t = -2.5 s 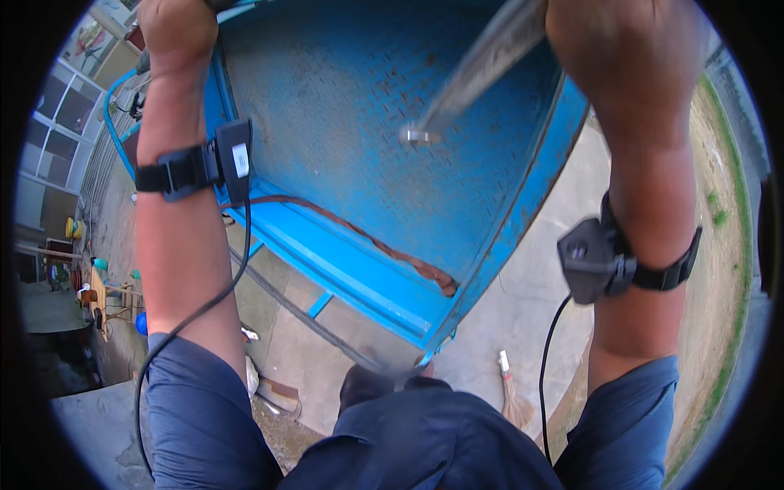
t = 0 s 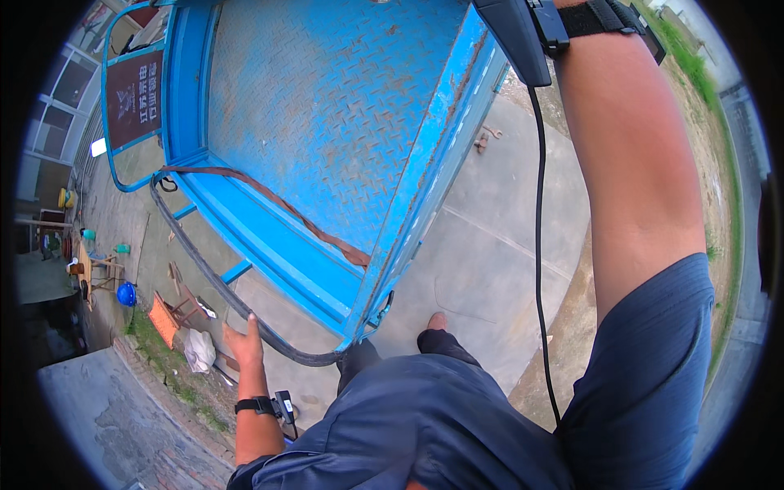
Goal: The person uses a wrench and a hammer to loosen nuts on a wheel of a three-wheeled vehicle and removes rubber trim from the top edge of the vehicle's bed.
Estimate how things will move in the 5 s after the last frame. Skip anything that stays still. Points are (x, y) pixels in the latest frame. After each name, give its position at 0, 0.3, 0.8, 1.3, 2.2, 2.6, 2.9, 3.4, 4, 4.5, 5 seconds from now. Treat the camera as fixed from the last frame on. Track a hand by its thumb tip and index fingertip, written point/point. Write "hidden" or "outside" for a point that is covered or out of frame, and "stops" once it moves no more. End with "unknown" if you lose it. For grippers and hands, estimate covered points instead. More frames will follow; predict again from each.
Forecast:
large silver combination wrench: hidden (389, 8) (409, 12) (428, 17) outside outside outside outside outside outside outside
blue three-wheeled cargo vehicle: (312, 135) (308, 141) (311, 152) (316, 152) (327, 65) (328, 56) (326, 60) (329, 55) (338, 34) (355, 42) (353, 45)
left hand: (253, 317)/(223, 321) (288, 339)/(287, 344) (287, 341)/(279, 346) (279, 350)/(264, 353) (373, 265)/(346, 261) (393, 249)/(360, 251) (406, 204)/(360, 219) (416, 199)/(368, 218) (423, 186)/(382, 210) (429, 155)/(401, 157) (442, 191)/(411, 194)

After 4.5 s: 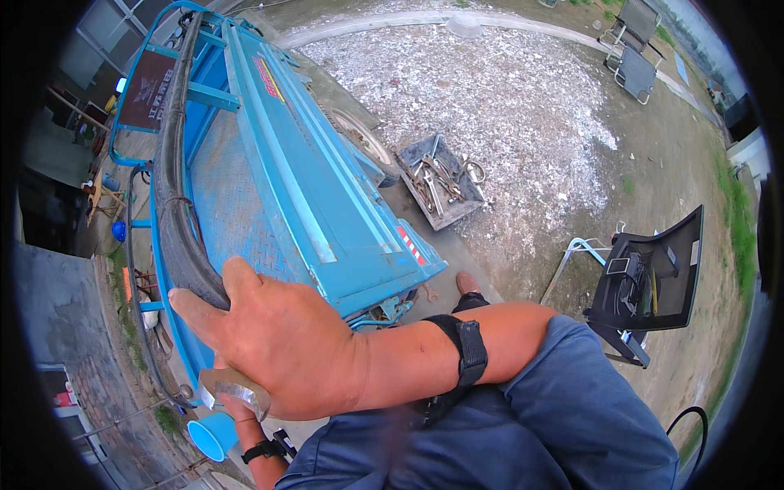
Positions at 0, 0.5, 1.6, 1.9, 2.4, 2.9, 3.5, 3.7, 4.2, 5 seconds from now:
large silver combination wrench: (235, 392) (221, 405) (178, 399) (194, 409) (297, 360) (460, 233) (525, 228) (534, 215) (552, 195) (420, 336)
blue three-wheeled cargo vehicle: (270, 178) (267, 182) (268, 178) (269, 178) (270, 194) (286, 197) (318, 187) (319, 182) (308, 189) (308, 189)
left hand: (234, 366)/(223, 350) (240, 388)/(221, 377) (237, 381)/(218, 373) (235, 378)/(215, 369) (260, 366)/(240, 358) (327, 357)/(298, 351) (400, 330)/(379, 326) (409, 321)/(387, 316) (392, 354)/(369, 343) (410, 435)/(397, 432)
right hand: (241, 376)/(189, 292) (208, 390)/(178, 328) (192, 383)/(158, 342) (205, 380)/(165, 332) (272, 355)/(225, 286) (439, 217)/(423, 147) (529, 197)/(517, 177) (535, 186)/(524, 164) (552, 177)/(538, 150) (405, 341)/(389, 342)

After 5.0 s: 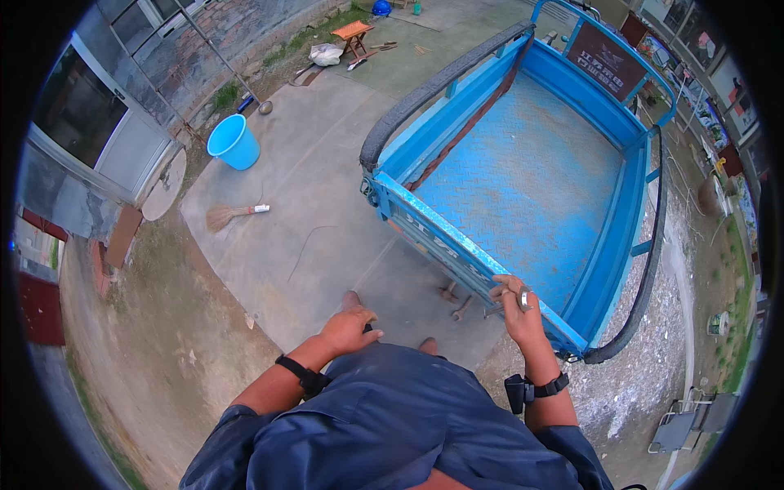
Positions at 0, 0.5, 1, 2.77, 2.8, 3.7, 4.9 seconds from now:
large silver combination wrench: (514, 303) (319, 225) (291, 177) (386, 402) (393, 407) (592, 422) (604, 326)
left hand: (380, 333)/(373, 321) (313, 268)/(312, 240) (277, 201)/(272, 207) (374, 372)/(381, 367) (379, 380)/(385, 374) (578, 424)/(569, 425) (602, 339)/(596, 345)
right hand: (507, 292)/(498, 281) (315, 213)/(306, 209) (313, 156)/(321, 160) (389, 448)/(393, 431) (396, 456)/(402, 438) (595, 421)/(584, 423) (643, 363)/(638, 367)

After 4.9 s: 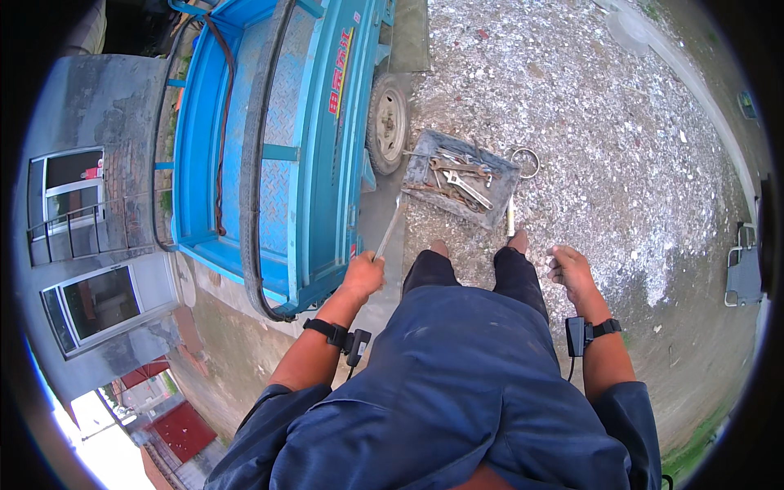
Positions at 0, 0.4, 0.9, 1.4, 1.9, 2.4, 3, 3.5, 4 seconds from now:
large silver combination wrench: (387, 235) (387, 196) (389, 182) (390, 178) (395, 183) (407, 177) (461, 188) (566, 147) (525, 92)
left hand: (382, 258)/(381, 266) (379, 207)/(378, 213) (392, 184)/(392, 193) (394, 179)/(393, 187) (403, 186)/(404, 192) (414, 180)/(419, 186) (461, 179)/(464, 186) (486, 137)/(477, 140) (234, 156)/(241, 170)
right hand: (555, 248)/(550, 255) (556, 228)/(552, 234) (530, 218)/(527, 223) (528, 218)/(526, 222) (529, 212)/(526, 217) (528, 212)/(526, 216) (513, 198)/(507, 209) (565, 158)/(564, 163) (548, 94)/(549, 96)

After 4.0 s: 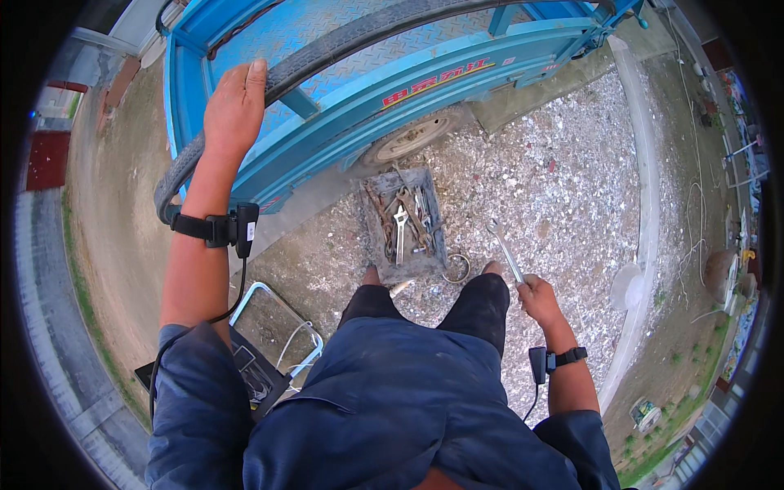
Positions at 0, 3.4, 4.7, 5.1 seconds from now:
large silver combination wrench: (511, 261) (468, 135) stops
right hand: (519, 287)/(519, 285) (518, 116)/(504, 109) outside outside

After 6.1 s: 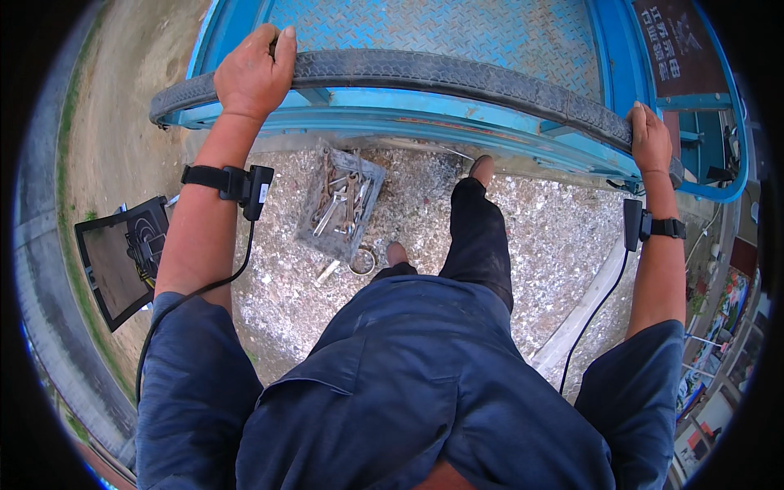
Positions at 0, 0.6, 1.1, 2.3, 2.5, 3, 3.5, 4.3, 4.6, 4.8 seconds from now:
left hand: (292, 32)/(278, 45) (305, 30)/(289, 43) (305, 29)/(288, 44) (303, 27)/(287, 42) (302, 28)/(286, 43) (311, 24)/(298, 35) (319, 28)/(305, 34) (387, 227)/(373, 224) (441, 273)/(434, 272) (453, 283)/(448, 284)
right hand: (636, 104)/(633, 118) (640, 106)/(635, 120) (641, 107)/(635, 120) (642, 106)/(636, 119) (642, 106)/(636, 119) (648, 112)/(644, 125) (653, 116)/(646, 127) (644, 143)/(647, 123) (529, 216)/(526, 206) (498, 205)/(499, 199)

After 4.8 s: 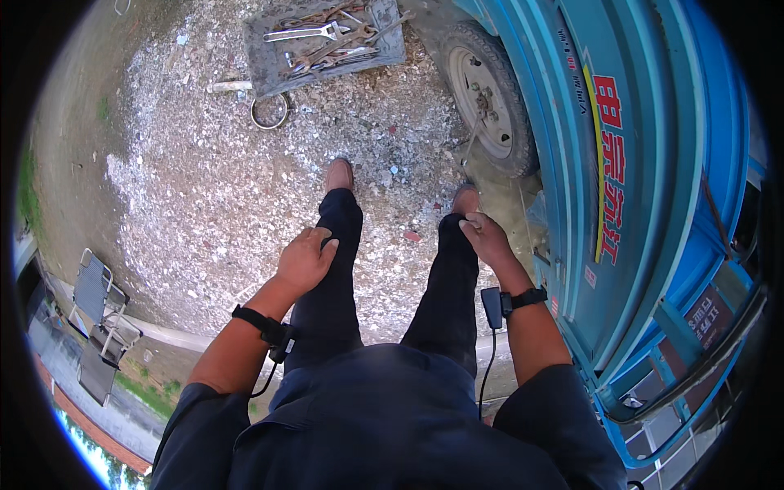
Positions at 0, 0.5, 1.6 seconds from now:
large silver combination wrench: (472, 141) (478, 137) (506, 158)
left hand: (334, 241)/(326, 233) (343, 260)/(335, 248) (344, 256)/(338, 250)
right hand: (464, 222)/(467, 217) (461, 154)/(470, 154) (512, 181)/(509, 185)

